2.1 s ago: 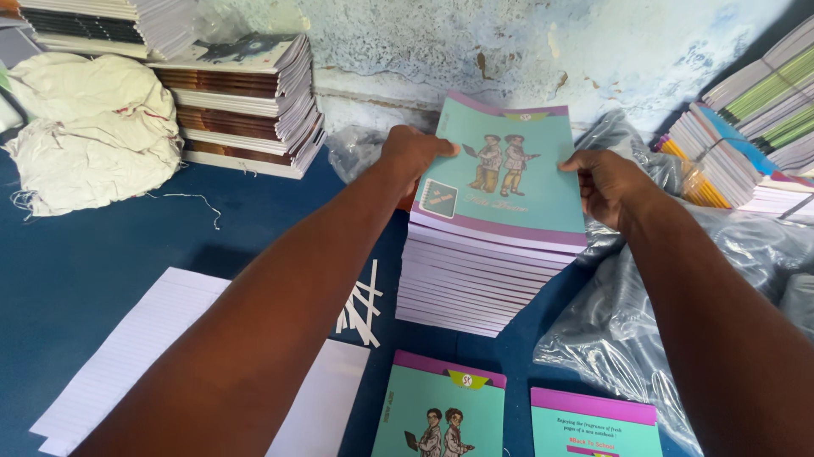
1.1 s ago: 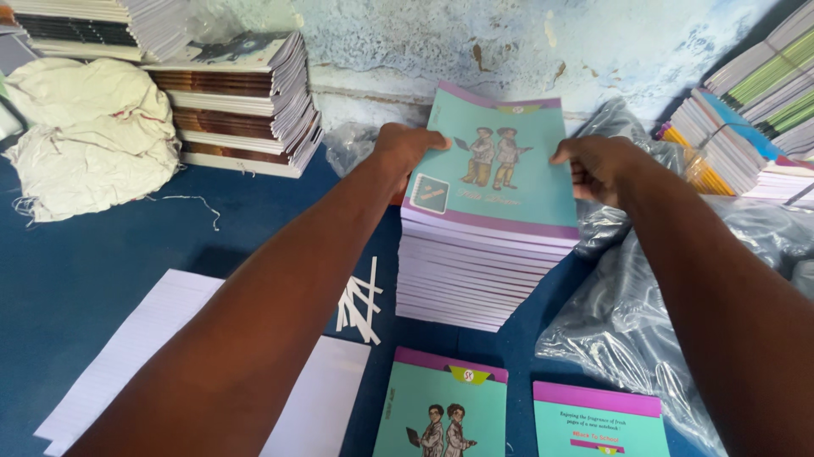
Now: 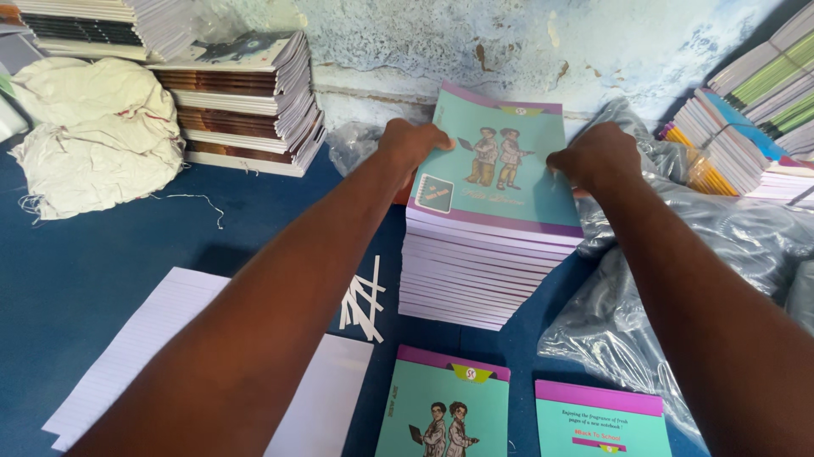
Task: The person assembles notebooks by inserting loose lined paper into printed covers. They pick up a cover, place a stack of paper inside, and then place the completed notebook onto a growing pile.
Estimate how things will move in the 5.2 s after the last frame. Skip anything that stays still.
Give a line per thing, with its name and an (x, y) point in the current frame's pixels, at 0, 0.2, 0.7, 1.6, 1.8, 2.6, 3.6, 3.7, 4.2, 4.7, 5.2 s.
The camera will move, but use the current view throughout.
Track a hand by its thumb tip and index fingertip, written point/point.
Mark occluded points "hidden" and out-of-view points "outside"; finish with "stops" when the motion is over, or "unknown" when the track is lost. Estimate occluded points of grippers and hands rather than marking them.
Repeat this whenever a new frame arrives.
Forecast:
left hand: (447, 144)/(434, 148) (448, 143)/(430, 139) (450, 149)/(429, 146) (459, 139)/(442, 146) (461, 135)/(444, 145) (422, 169)/(417, 189) (431, 173)/(425, 195) (423, 175)/(416, 194) (376, 285)/(384, 298) (387, 430)/(393, 423) outside/(390, 456)
right hand: (551, 163)/(566, 168) (550, 167)/(566, 174) (550, 168)/(562, 182) (546, 156)/(548, 176) (553, 150)/(550, 179) (593, 193)/(546, 244) (546, 255)/(555, 260) (546, 256)/(552, 260) (565, 348)/(550, 336) (509, 450)/(505, 442) outside

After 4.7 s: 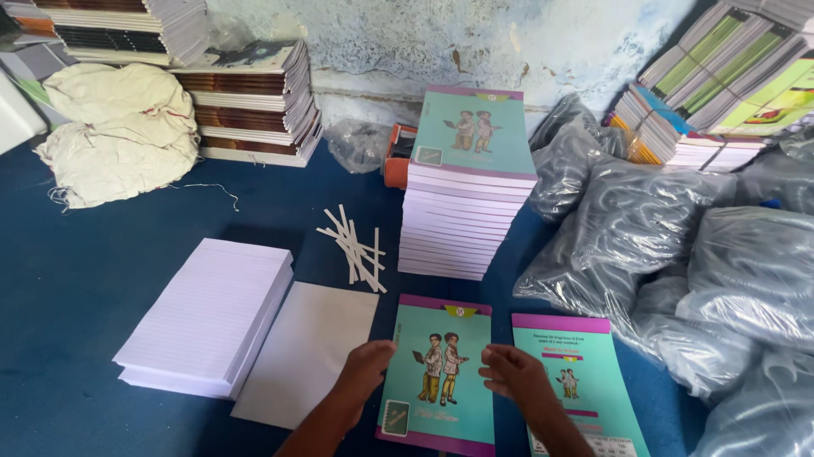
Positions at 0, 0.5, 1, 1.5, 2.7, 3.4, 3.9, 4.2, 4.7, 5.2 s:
left hand: (391, 346)/(394, 348) (401, 391)/(393, 376) (390, 403)/(382, 387) (392, 412)/(383, 391) (388, 418)/(384, 397) (387, 418)/(383, 395) (386, 412)/(383, 393) (362, 390)/(361, 378) (257, 330)/(247, 321) (260, 325)/(233, 321)
right hand: (489, 351)/(486, 354) (477, 403)/(488, 386) (486, 437)/(497, 410) (483, 447)/(495, 413) (480, 447)/(492, 413) (478, 447)/(490, 412) (476, 445)/(487, 409) (475, 431)/(497, 401) (464, 422)/(470, 401) (460, 428)/(463, 407)

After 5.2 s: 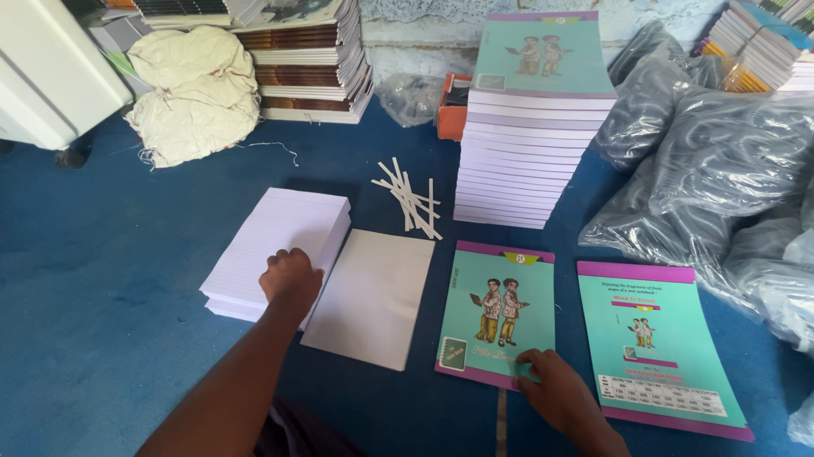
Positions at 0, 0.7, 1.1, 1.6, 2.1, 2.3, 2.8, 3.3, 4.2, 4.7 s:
left hand: (322, 275)/(298, 271) (309, 272)/(297, 272) (309, 266)/(296, 268) (312, 265)/(299, 265) (310, 264)/(298, 263) (311, 264)/(299, 264) (309, 261)/(296, 261) (299, 255)/(288, 259) (301, 270)/(286, 275) (222, 223)/(228, 226)
right hand: (519, 381)/(522, 362) (517, 379)/(522, 361) (518, 379)/(522, 361) (517, 379)/(523, 360) (518, 380)/(522, 362) (518, 379)/(522, 361) (519, 377)/(524, 359) (439, 292)/(439, 290) (290, 236)/(290, 258) (300, 246)/(309, 241)

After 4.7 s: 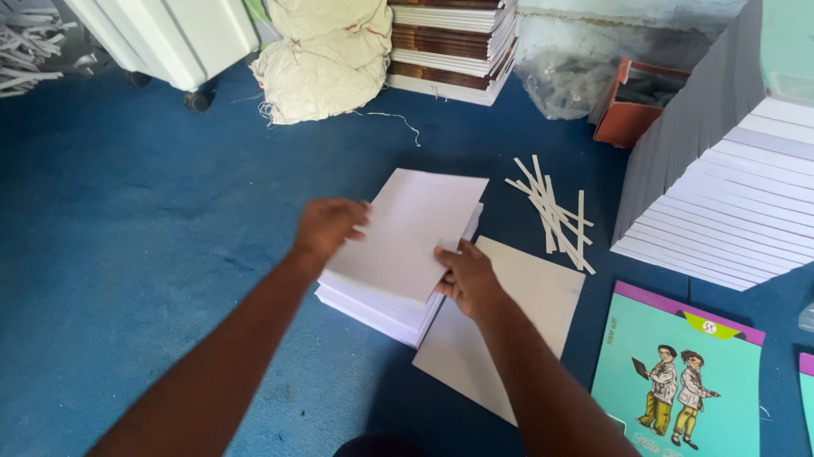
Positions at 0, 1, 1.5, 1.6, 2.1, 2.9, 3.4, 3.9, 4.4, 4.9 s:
bundle of lined paper: (410, 234) (576, 307) (639, 356) (652, 363) (700, 382) (712, 401) (696, 416) (680, 412) (673, 408) (662, 378)
white paper strip: hidden hidden (549, 358) (527, 355) (416, 395) (392, 398) stops
left hand: (365, 210)/(368, 213) (492, 277)/(526, 294) (538, 328)/(538, 335) (506, 323)/(510, 326) (393, 324)/(397, 318) (437, 311)/(427, 288) (631, 393)/(611, 397) (626, 412)/(594, 379) (636, 413)/(595, 380) (619, 395)/(592, 357)
right hand: (437, 249)/(443, 243) (643, 340)/(633, 325) (720, 410)/(695, 386) (736, 417)/(713, 397) (787, 436)/(756, 411) outside/(779, 437) outside/(756, 443) (758, 453)/(740, 435) (747, 445)/(737, 428) (765, 433)/(741, 435)

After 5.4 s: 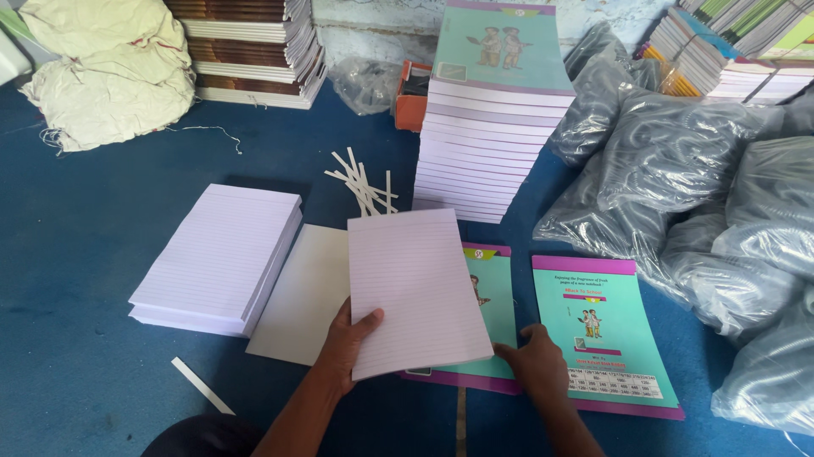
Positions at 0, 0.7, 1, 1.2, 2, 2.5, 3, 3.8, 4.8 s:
bundle of lined paper: (415, 291) (423, 316) (422, 315) (422, 316) (411, 326) (417, 380) (417, 391) (427, 397) (426, 397)
teal front cover with two students: (490, 311) (497, 309) (505, 313) (515, 314) (492, 295) (444, 305) (426, 316) (417, 318) (420, 321)
left hand: (385, 310)/(373, 293) (392, 331)/(379, 316) (392, 331)/(378, 317) (392, 332)/(379, 317) (393, 334)/(380, 320) (382, 321)/(377, 321) (361, 314)/(381, 321) (377, 317)/(379, 316) (385, 326)/(379, 317)
right hand: (493, 348)/(527, 336) (518, 329)/(527, 325) (541, 324)/(542, 316) (562, 326)/(562, 316) (544, 320)/(545, 316) (487, 331)/(490, 329) (465, 341)/(484, 325) (457, 343)/(477, 322) (543, 359)/(580, 351)

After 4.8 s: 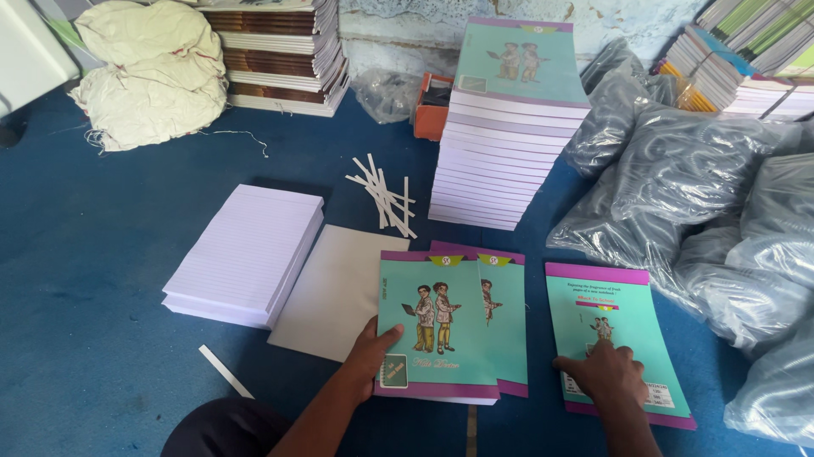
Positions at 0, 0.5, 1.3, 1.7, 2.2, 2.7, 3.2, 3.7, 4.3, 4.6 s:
bundle of lined paper: (439, 399) (438, 400) (439, 401) (439, 402) (413, 361) (449, 374) (476, 377) (475, 384) stops
teal front cover with two students: (435, 322) (435, 323) (436, 323) (434, 322) (406, 287) (450, 294) (475, 303) (476, 308) stops
teal back cover with table: (612, 338) (612, 307) (543, 292) (540, 313) (537, 307) (529, 318) (540, 318) (496, 382) (491, 383) (488, 384)
left hand: (401, 327)/(395, 319) (401, 328)/(396, 319) (401, 329)/(395, 318) (402, 327)/(393, 311) (374, 299)/(366, 282) (413, 306)/(405, 288) (442, 310)/(433, 298) stops
right hand: (555, 366)/(592, 359) (600, 323)/(606, 328) (603, 311)/(600, 303) (586, 333)/(592, 328) (582, 334)/(586, 326) (537, 339)/(529, 332) (539, 341)/(525, 333) (539, 343)/(525, 337) (509, 340)/(509, 342) (510, 338)/(512, 343)

